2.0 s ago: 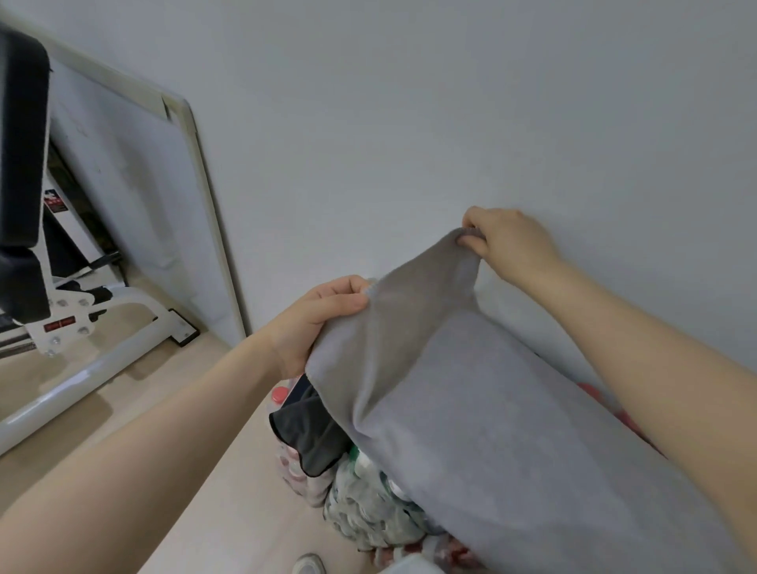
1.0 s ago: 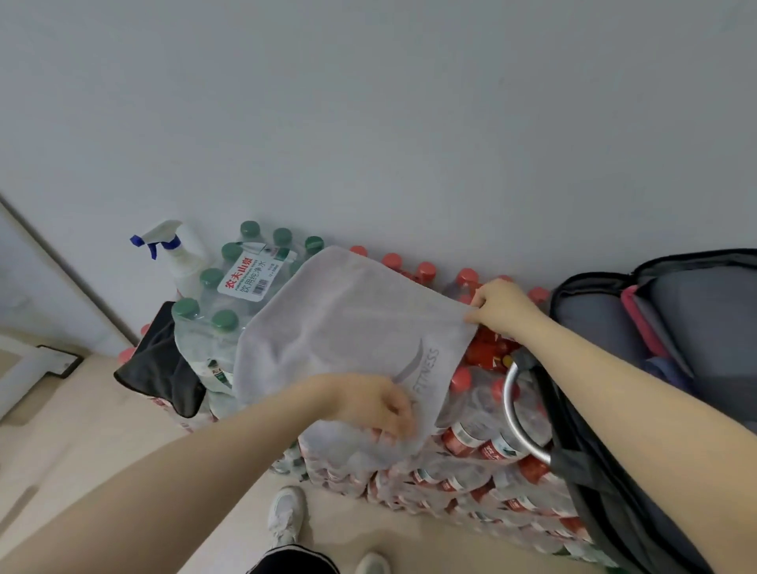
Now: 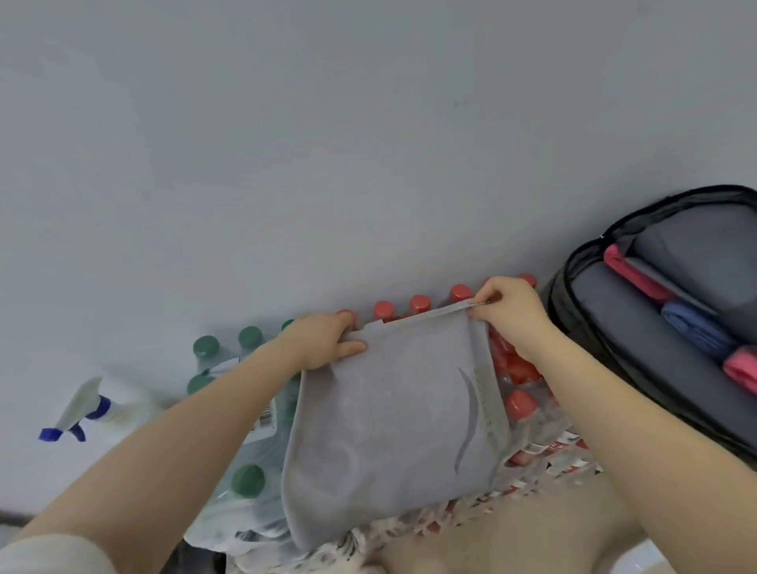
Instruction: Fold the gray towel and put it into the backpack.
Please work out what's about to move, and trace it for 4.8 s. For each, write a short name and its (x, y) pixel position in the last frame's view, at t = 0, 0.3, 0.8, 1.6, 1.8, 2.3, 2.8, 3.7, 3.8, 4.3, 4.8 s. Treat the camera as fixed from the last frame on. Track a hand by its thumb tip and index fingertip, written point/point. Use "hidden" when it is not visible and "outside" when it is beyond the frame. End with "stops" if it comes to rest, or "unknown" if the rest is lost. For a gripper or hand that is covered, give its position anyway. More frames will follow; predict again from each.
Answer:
gray towel: (393, 420) (398, 423) (430, 497) (354, 406) (349, 399) (342, 407) (351, 428) (357, 424) (357, 425) (362, 451) (383, 523)
left hand: (364, 341)/(347, 334) (330, 354)/(320, 352) (298, 434)/(278, 448) (217, 314)/(215, 316) (234, 314)/(222, 319) (316, 400)/(299, 346) (243, 537)/(219, 498) (251, 521)/(255, 527) (256, 527)/(258, 534) (240, 569)/outside outside
right hand: (470, 312)/(474, 306) (481, 303)/(492, 295) (548, 359)/(540, 362) (429, 278)/(427, 276) (418, 279)/(410, 281) (353, 377)/(356, 334) (469, 428)/(466, 399) (480, 452)/(486, 447) (470, 449)/(474, 437) (481, 481)/(474, 474) (544, 456)/(547, 464)

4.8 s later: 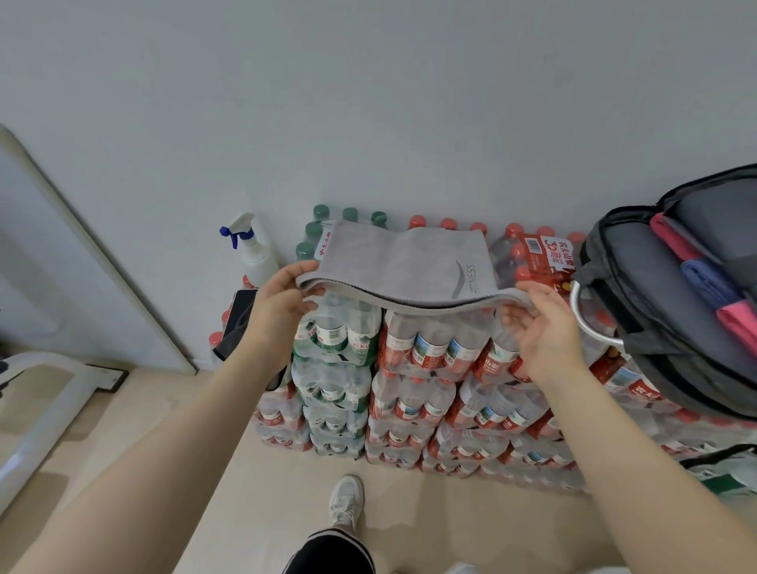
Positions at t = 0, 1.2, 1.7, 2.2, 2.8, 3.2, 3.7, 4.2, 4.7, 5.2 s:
gray towel: (408, 270) (409, 252) (403, 247) (400, 246) (395, 241) (393, 241) (475, 248) (451, 252) (415, 234) (449, 238)
left hand: (307, 301)/(322, 270) (346, 205)/(337, 215) (360, 218)/(339, 209) (342, 199)/(336, 192) (385, 244)/(377, 209) (436, 261)/(429, 222) (516, 279)/(511, 239) (417, 244)/(399, 241) (393, 216)/(384, 216) (463, 214)/(452, 209)
right hand: (523, 291)/(521, 285) (478, 220)/(479, 229) (459, 233)/(463, 231) (465, 219)/(478, 218) (459, 237)/(481, 229) (461, 252)/(488, 252) (533, 223)/(534, 226) (461, 240)/(467, 245) (425, 238)/(431, 223) (479, 233)/(472, 233)

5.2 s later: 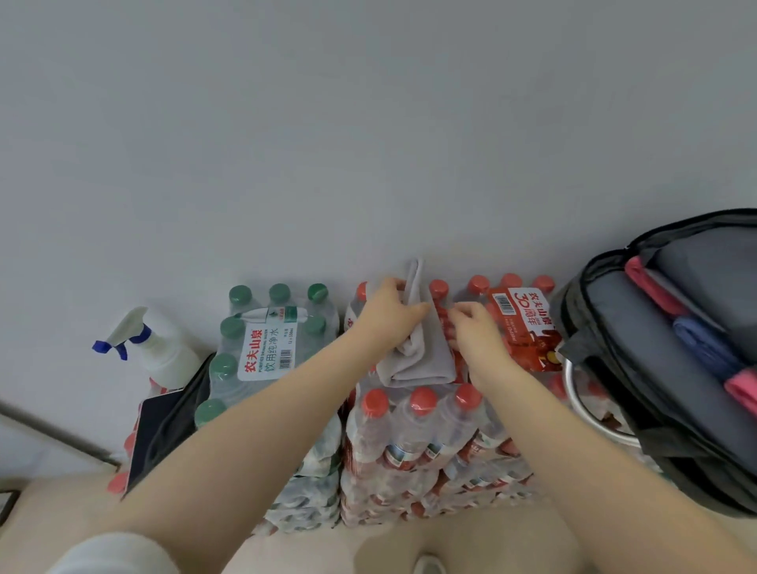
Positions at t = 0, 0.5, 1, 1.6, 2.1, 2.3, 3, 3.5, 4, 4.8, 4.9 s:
gray towel: (416, 337) (414, 328) (413, 329) (403, 324) (463, 349) (525, 370) (671, 312) (732, 331) (698, 311) (721, 339) (721, 339)
gray backpack: (674, 349) (674, 349) (674, 349) (674, 349) (674, 349) (674, 349) (743, 375) outside outside outside outside
left hand: (427, 297)/(410, 284) (434, 354)/(414, 286) (417, 404)/(407, 302) (384, 392)/(404, 311) (465, 348)/(463, 314) (539, 349)/(561, 300) (659, 290)/(622, 253) outside/(729, 299) (756, 352)/(724, 296) (503, 383)/(464, 343) (412, 442)/(382, 404)
right hand: (447, 310)/(438, 307) (428, 342)/(430, 290) (424, 320)/(433, 289) (402, 399)/(414, 351) (474, 330)/(488, 301) (547, 340)/(562, 293) (725, 340)/(743, 282) outside outside (540, 400)/(523, 351) (464, 453)/(443, 391)

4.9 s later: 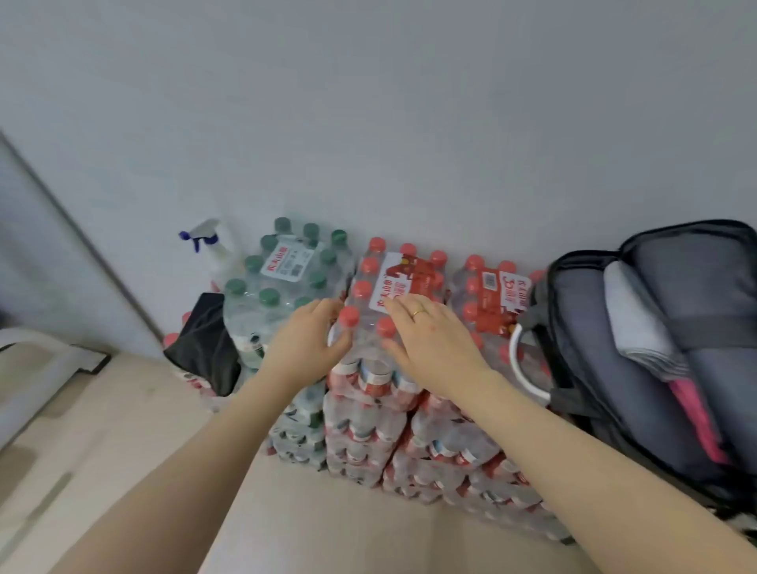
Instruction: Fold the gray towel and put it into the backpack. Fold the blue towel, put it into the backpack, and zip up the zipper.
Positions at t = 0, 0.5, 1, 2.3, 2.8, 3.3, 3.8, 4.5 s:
left hand: (352, 324)/(343, 298) outside unknown
right hand: (384, 338)/(388, 298) outside unknown

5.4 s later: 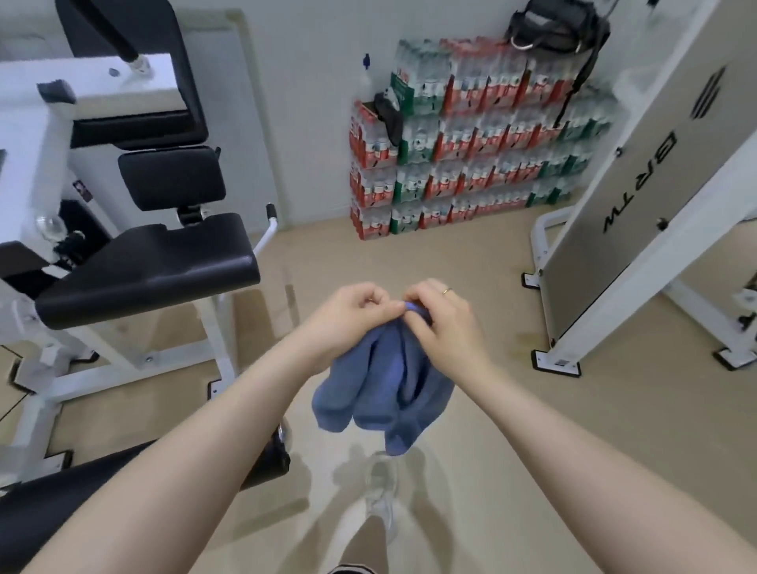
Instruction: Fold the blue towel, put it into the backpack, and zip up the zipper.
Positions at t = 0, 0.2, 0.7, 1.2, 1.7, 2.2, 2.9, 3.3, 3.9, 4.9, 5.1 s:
blue towel: (384, 379) (434, 302) (476, 175) (510, 129) (480, 82) (464, 42) (451, 63) (437, 82) (458, 53) (465, 58) (454, 63)
left hand: (406, 302)/(394, 313) (432, 237)/(423, 244) (447, 138)/(450, 140) (463, 111)/(462, 109) (439, 41)/(442, 46) (426, 2)/(428, 7) (441, 34)/(441, 36) (488, 36)/(486, 49) (496, 47)/(493, 47) (425, 47)/(414, 56) (420, 50)/(414, 58)
right hand: (405, 303)/(405, 307) (437, 237)/(442, 236) (505, 159)/(515, 162) (541, 101)/(539, 103) (529, 67)/(522, 70) (510, 13)/(504, 16) (480, 34)/(477, 35) (488, 42)/(489, 38) (495, 30)/(490, 32) (428, 25)/(424, 31) (409, 34)/(402, 39)

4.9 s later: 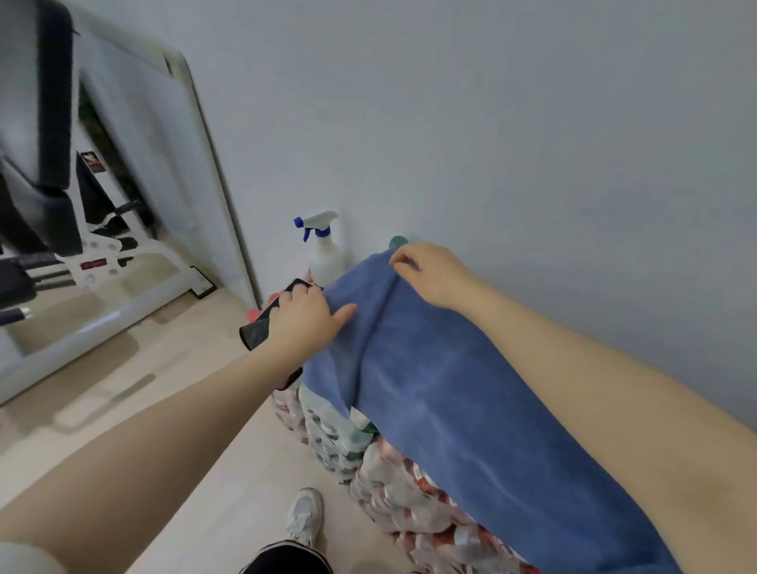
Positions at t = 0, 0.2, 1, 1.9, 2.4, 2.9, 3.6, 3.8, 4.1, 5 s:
blue towel: (455, 414) (436, 391) (405, 359) (379, 323) (366, 296) (386, 309) (452, 396) (446, 395) (452, 406) (437, 411)
left hand: (350, 303)/(314, 299) (346, 296)/(331, 300) (307, 272)/(314, 275) (299, 238)/(285, 243) (261, 222)/(249, 228) (282, 187)/(278, 193) (485, 524)/(494, 533) (503, 526)/(498, 548) (536, 353)/(549, 355) (545, 380)/(569, 376)
right hand: (400, 261)/(391, 266) (364, 244)/(366, 240) (346, 229)/(345, 225) (332, 238)/(329, 239) (369, 163)/(361, 168) (391, 147)/(402, 156) (585, 391)/(586, 382) (591, 420)/(593, 419) (567, 403)/(572, 409) (573, 402)/(588, 412)

